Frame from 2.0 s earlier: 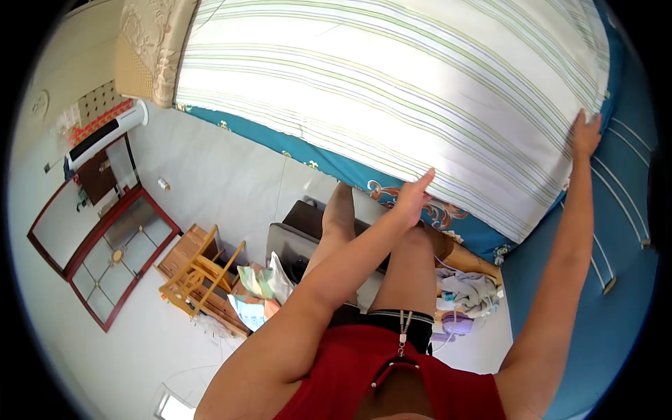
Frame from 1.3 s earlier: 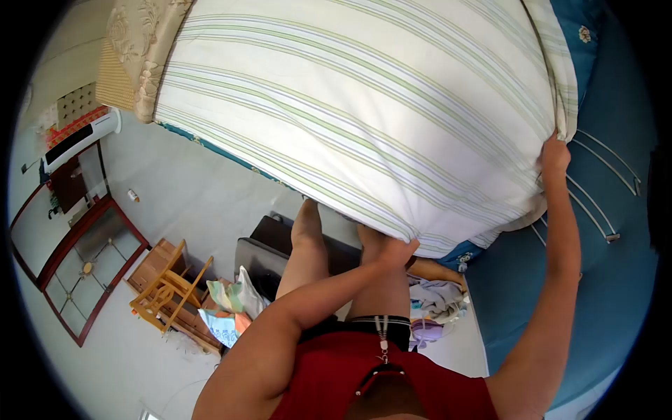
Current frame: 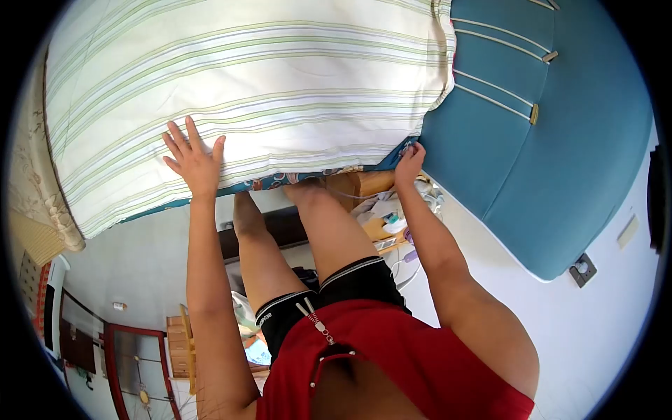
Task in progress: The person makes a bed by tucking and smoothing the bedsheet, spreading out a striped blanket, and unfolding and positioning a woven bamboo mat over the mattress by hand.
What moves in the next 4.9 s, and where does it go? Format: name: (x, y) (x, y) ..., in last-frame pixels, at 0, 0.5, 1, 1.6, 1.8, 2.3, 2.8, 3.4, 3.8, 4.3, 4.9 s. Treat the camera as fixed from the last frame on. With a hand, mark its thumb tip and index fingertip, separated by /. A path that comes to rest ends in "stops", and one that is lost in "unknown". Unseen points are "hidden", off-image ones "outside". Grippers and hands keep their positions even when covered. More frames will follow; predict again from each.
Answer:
white and green striped blanket: (242, 79) (234, 77) (146, 34) stops
right hand: (407, 147)/(415, 143) (409, 162)/(417, 169) (347, 125)/(359, 101) (266, 228)/(264, 212) (230, 259)/(228, 242) (120, 258)/(119, 240) (51, 259)/(49, 248) (42, 257)/(36, 245) unknown

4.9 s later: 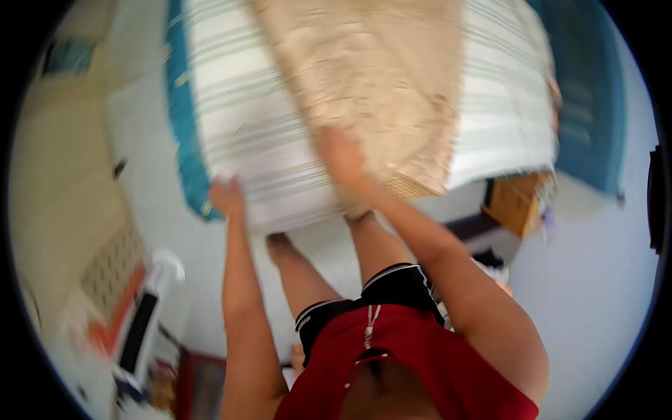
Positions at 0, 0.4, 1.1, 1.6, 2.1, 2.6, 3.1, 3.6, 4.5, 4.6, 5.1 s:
white and green striped blanket: (247, 115) (261, 138) (268, 144) (268, 134) (497, 84) stops
woven bamboo mat with floral backing: (378, 73) outside stops
left hand: (235, 178)/(216, 178) (204, 119)/(201, 121) (207, 50)/(195, 52) (220, 62)/(211, 45) (224, 200)/(228, 182) (189, 294)/(187, 286) (117, 297)/(114, 288) (48, 159)/(51, 139) outside unknown
right hand: (328, 149)/(330, 133) (223, 209)/(235, 181) (237, 200)/(235, 179) (237, 195)/(231, 175) (251, 225)/(241, 215) (274, 247)/(276, 238) (257, 230)/(262, 220) (261, 239)/(268, 232) outside outside outside

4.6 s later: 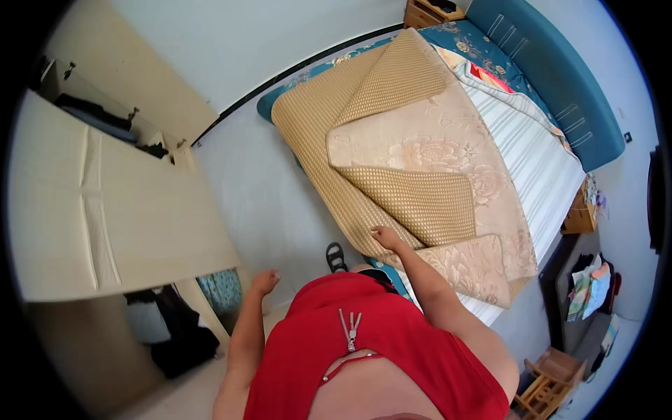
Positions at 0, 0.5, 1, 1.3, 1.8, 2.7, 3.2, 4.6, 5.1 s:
white and green striped blanket: (530, 157) (530, 157) (530, 157) (530, 157) (530, 157) (530, 157) (530, 157) (466, 93) (461, 88)
left hand: (278, 277)/(276, 270) (230, 223)/(229, 220) (199, 152)/(200, 152) (190, 140)/(193, 141) (225, 53)/(229, 53) (316, 4)/(319, 6) outside/(369, 1) (474, 43)/(477, 45) (470, 28)/(468, 28)
right hand: (372, 234)/(373, 230) (354, 178)/(358, 178) (300, 108)/(304, 109) (284, 98)/(289, 99) (285, 101)/(290, 106) (332, 56)/(335, 62) (362, 45)/(363, 51) (417, 51)/(420, 62) (414, 52)/(419, 64)

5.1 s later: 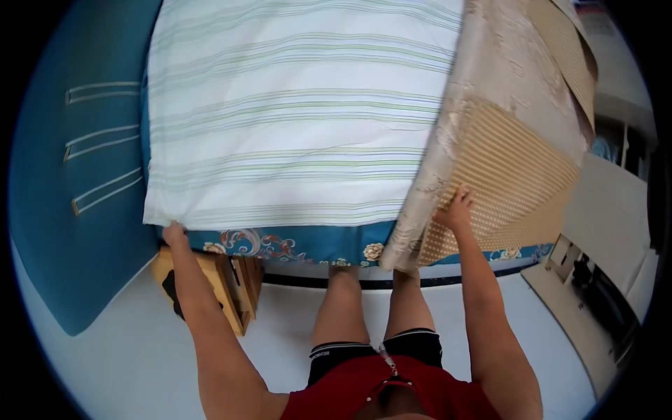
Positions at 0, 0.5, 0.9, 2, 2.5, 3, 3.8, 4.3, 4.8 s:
white and green striped blanket: (299, 105) (294, 104) (278, 91) (338, 10) (278, 88) (293, 107) (294, 120) stops
left hand: (173, 219)/(175, 219) (168, 209)/(169, 209) (144, 215)/(146, 214) (347, 186)/(353, 181) (153, 223)/(159, 226) (212, 186)/(201, 167) (200, 156)/(180, 147) (185, 155)/(166, 145) (180, 150)/(163, 143)
right hand: (437, 215)/(466, 184) (362, 230)/(355, 204) (381, 218)/(377, 211) (349, 230)/(349, 225) (347, 234)/(351, 233) (350, 248)/(353, 244) (301, 284)/(284, 274) (423, 42)/(431, 29) (294, 181)/(288, 158)

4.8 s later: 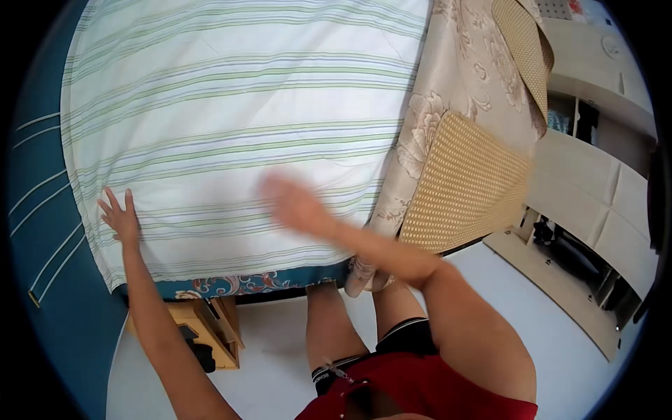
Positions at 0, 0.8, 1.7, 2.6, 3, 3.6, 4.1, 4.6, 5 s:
left hand: (128, 192)/(107, 187) (124, 192)/(106, 189) (123, 191)/(106, 189) (130, 213)/(111, 206) (139, 244)/(119, 237) (128, 249)/(116, 237) (135, 241)/(114, 238) (273, 339)/(272, 332) (343, 280)/(335, 263)
right hand: (275, 215)/(265, 190) (300, 120)/(308, 95) (305, 332)/(291, 327) (245, 305)/(232, 294) (228, 264)/(211, 249) (138, 180)/(132, 168) (276, 298)/(262, 288) (330, 302)/(314, 297) (403, 265)/(399, 251)

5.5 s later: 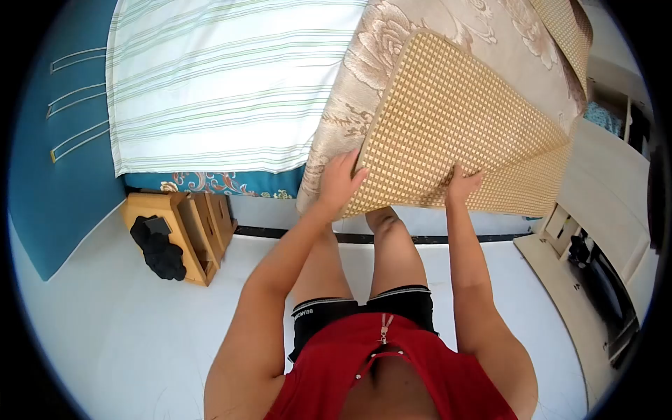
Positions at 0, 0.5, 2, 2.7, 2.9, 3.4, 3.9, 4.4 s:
woven bamboo mat with floral backing: (457, 105) (483, 63) (322, 42) (554, 113) (544, 118) (527, 70) (233, 9) (249, 48)
left hand: (366, 172)/(356, 149) (459, 183)/(453, 177) (131, 135)/(137, 131) (457, 300)/(460, 292) (453, 304)/(455, 298) (380, 245)/(375, 234) (131, 208)/(139, 200) (146, 198)/(158, 193)
right hand: (461, 165)/(484, 172) (495, 184)/(485, 179) (341, 146)/(349, 136) (558, 209)/(557, 195) (515, 250)/(514, 243) (533, 204)/(527, 201) (47, 141)/(52, 136) (115, 166)/(120, 143)

